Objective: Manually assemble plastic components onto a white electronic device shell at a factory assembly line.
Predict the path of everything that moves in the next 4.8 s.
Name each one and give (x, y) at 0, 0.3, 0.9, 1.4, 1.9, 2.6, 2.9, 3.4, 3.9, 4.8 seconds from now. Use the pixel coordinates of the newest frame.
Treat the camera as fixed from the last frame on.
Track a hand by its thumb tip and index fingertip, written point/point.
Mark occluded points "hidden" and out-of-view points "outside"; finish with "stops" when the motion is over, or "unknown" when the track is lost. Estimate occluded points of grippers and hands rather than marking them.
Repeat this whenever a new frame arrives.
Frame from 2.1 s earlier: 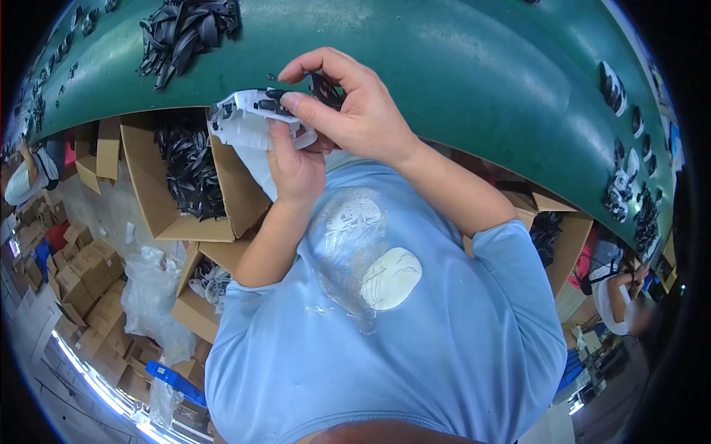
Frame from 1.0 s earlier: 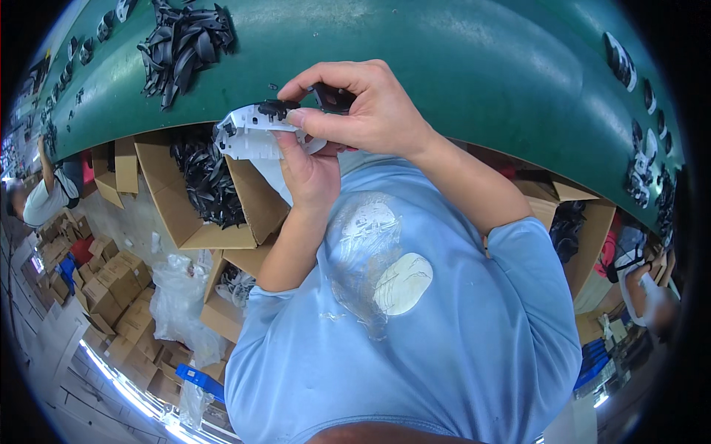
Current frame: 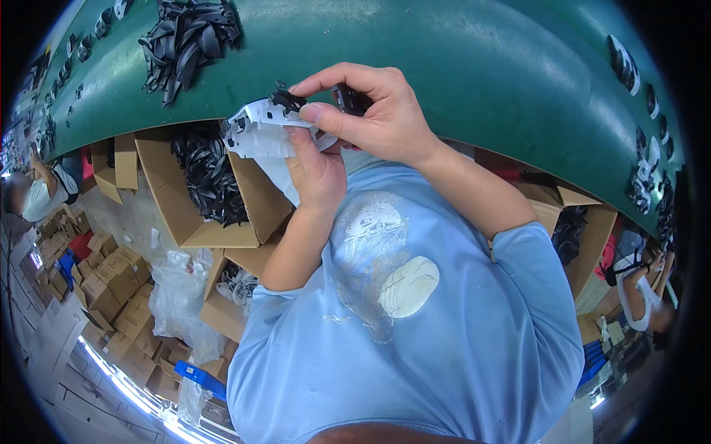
white mouse shell: (267, 128) (264, 127) (273, 126) (312, 144) (315, 136) (301, 117) (287, 116) (282, 121) (290, 118) (282, 118)
small black button piece: (288, 100) (279, 108) (278, 117) (312, 144) (313, 135) (306, 120) (294, 118) (289, 124) (311, 118) hidden
black side panel: (351, 99) (344, 102) (338, 128) (350, 139) (358, 118) (346, 53) (387, 24) (399, 38) (285, 77) (281, 89)
left hand: (279, 128)/(307, 97) (281, 124)/(303, 102) (218, 163)/(276, 97) (296, 98)/(336, 134) (300, 124)/(337, 106) (254, 115)/(309, 94) (229, 124)/(282, 96) (233, 115)/(274, 103) (249, 127)/(264, 94) (261, 119)/(267, 101)
right hand: (311, 112)/(303, 96) (306, 116)/(296, 100) (312, 139)/(304, 117) (348, 146)/(331, 134) (340, 140)/(318, 124) (383, 40)/(388, 29) (416, 26)/(407, 12) (417, 48)/(393, 31) (312, 95)/(293, 68) (306, 111)/(297, 89)

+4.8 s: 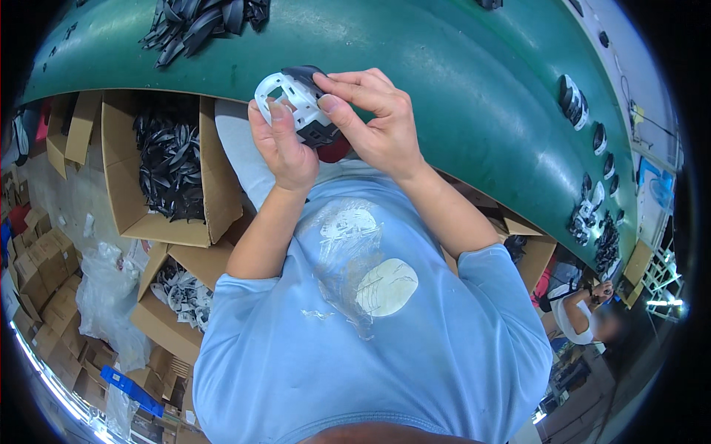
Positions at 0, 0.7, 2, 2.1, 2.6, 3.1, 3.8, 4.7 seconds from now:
white mouse shell: (291, 108) (291, 111) (352, 76) (349, 74) (363, 109) (283, 126) (222, 141) (282, 107)
black side panel: (306, 78) (311, 94) (362, 56) (364, 60) (372, 83) hidden hidden hidden
black curved side panel: hidden hidden hidden hidden hidden hidden (295, 7) (406, 32)
left hand: (272, 102)/(279, 87) (271, 110)/(283, 83) (347, 92)/(349, 52) (343, 90)/(345, 52) (350, 123)/(356, 77) (276, 164)/(240, 76) (169, 139)/(213, 115) (251, 91)/(267, 75)
right hand: (323, 106)/(320, 83) (320, 134)/(322, 96) (362, 95)/(364, 51) (361, 95)/(362, 53) (372, 134)/(390, 76) (297, 157)/(301, 99) (284, 14)/(288, 4) (413, 43)/(409, 29)

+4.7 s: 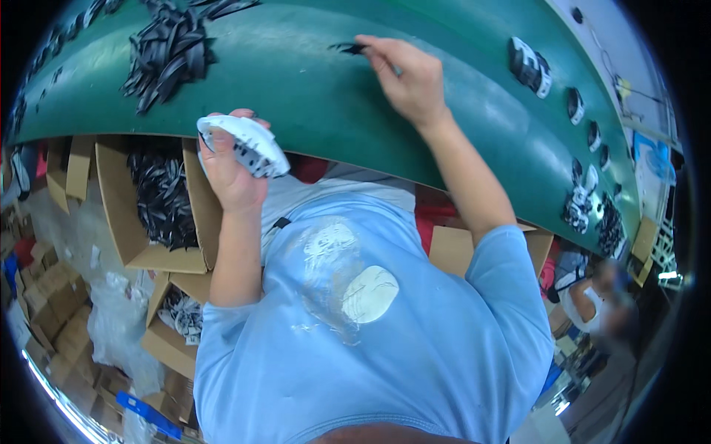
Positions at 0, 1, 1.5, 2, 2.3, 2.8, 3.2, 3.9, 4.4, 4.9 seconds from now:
white mouse shell: (244, 144) (240, 138) (246, 150) (247, 120) (300, 88) (313, 88) outside outside stops
black curved side panel: (351, 49) (252, 109) (268, 123) (259, 113) (306, 94) hidden hidden hidden hidden hidden
left hand: (212, 136)/(226, 116) (187, 129)/(221, 89) (196, 150)/(234, 101) (213, 156)/(235, 88) (274, 110)/(263, 79) (310, 112)/(295, 75) (271, 126)/(243, 89) (192, 315)/(198, 317) (200, 293)/(206, 299) (155, 287)/(147, 266)
right hand: (360, 59)/(353, 46) (266, 139)/(265, 108) (262, 132)/(267, 116) (302, 113)/(276, 108) (336, 86)/(328, 73) (336, 103)/(322, 57) (403, 18)/outside (480, 53)/(480, 45) (468, 40)/(464, 31) (445, 89)/(445, 81)

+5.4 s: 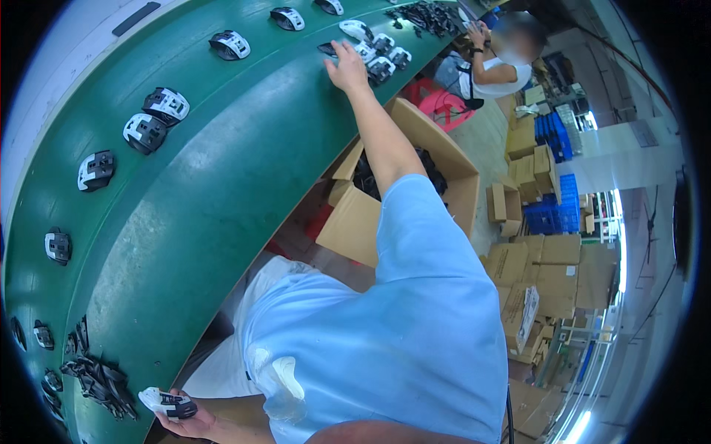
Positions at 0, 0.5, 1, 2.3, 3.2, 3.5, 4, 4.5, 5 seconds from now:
white mouse shell: (168, 403) (195, 404) (176, 366) (171, 383) (156, 316) (155, 317) (149, 378) (177, 418) (167, 399)
black side panel: (329, 49) (289, 56) (156, 366) (155, 385) (136, 324) (134, 319) hidden hidden hidden
black curved side panel: hidden hidden hidden hidden hidden hidden hidden (92, 333) (148, 385)
left hand: (157, 412)/(148, 391) (180, 413)/(173, 393) (159, 379)/(152, 353) (174, 394)/(158, 382) (171, 327)/(137, 319) (168, 324)/(136, 314) (159, 383)/(126, 364) (184, 442)/(161, 404) (169, 420)/(153, 386)
right hand: (325, 59)/(333, 42) (293, 56)/(296, 51) (155, 358)/(142, 347) (175, 376)/(161, 370) (174, 313)/(136, 306) (171, 320)/(137, 306) (169, 374)/(134, 359) (98, 353)/(92, 329) (165, 390)/(143, 385)

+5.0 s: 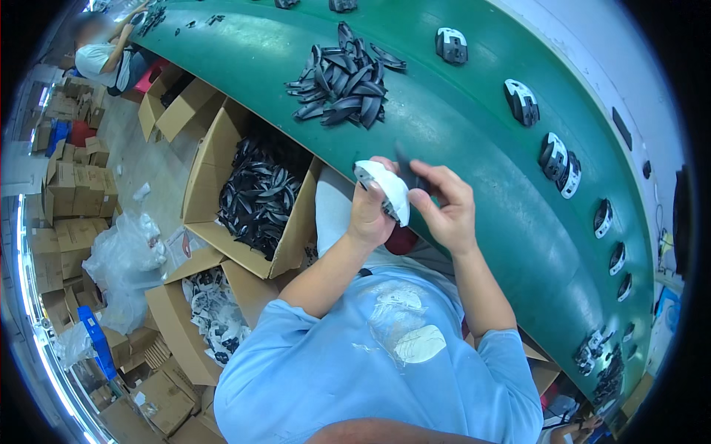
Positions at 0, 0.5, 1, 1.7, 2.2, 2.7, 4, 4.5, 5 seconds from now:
white mouse shell: (382, 189) (366, 178) (370, 187) (368, 181) (382, 174) (403, 182) (431, 178) (452, 167) (572, 147)
black curved side panel: (409, 173) (398, 181) (405, 188) (397, 175) (408, 166) (427, 169) hidden hidden hidden
left hand: (359, 185)/(387, 168) (343, 172)/(375, 162) (352, 180)/(376, 162) (364, 170)/(379, 157) (373, 155)/(394, 149) (400, 162)/(413, 158) (427, 195)/(440, 158) (417, 191)/(427, 143) (409, 175)/(417, 149)
right hand: (404, 196)/(409, 166) (407, 189)/(410, 168) (412, 201)/(416, 180) (408, 195)/(410, 180) (417, 188)/(424, 170) (429, 183)/(429, 163) (445, 197)/(452, 155) (466, 192)/(487, 159) (550, 184)/(565, 181)

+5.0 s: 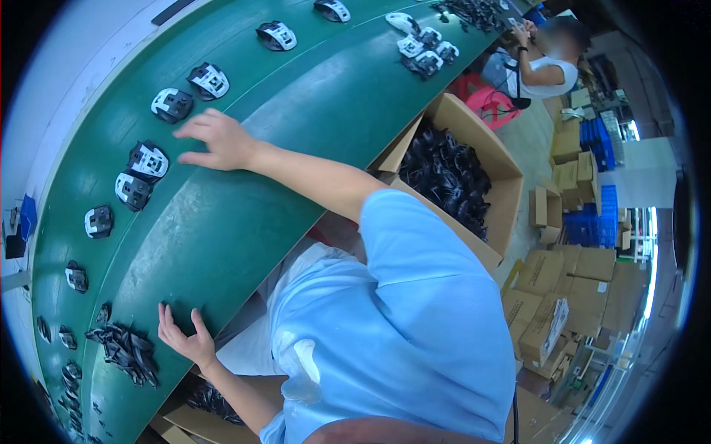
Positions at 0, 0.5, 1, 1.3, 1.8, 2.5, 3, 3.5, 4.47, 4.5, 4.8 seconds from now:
white mouse shell: hidden hidden hidden hidden (337, 417) (213, 387) (198, 375) (195, 373) (199, 369) (198, 368) (184, 341)
black side panel: (412, 67) (409, 63) (270, 126) (228, 135) (238, 138) (198, 421) (175, 365) (177, 378) (183, 372) (181, 370) (159, 357)
left hand: (191, 313)/(168, 308) (179, 309)/(166, 307) (230, 362)/(219, 365) (312, 440)/(314, 438) (329, 410)/(338, 411) (231, 387)/(214, 382) (196, 394)/(178, 361) (200, 389)/(181, 365) (203, 382)/(185, 361) (200, 382)/(184, 360) (195, 358)/(175, 335)
right hand: (184, 160)/(183, 135) (397, 66)/(407, 54) (284, 97)/(281, 93) (236, 100)/(235, 84) (242, 97)/(236, 83) (212, 394)/(200, 400) (187, 333)/(174, 338) (203, 365)/(186, 362) (217, 367)/(194, 361) (219, 368)/(194, 362) (207, 346)/(167, 326)

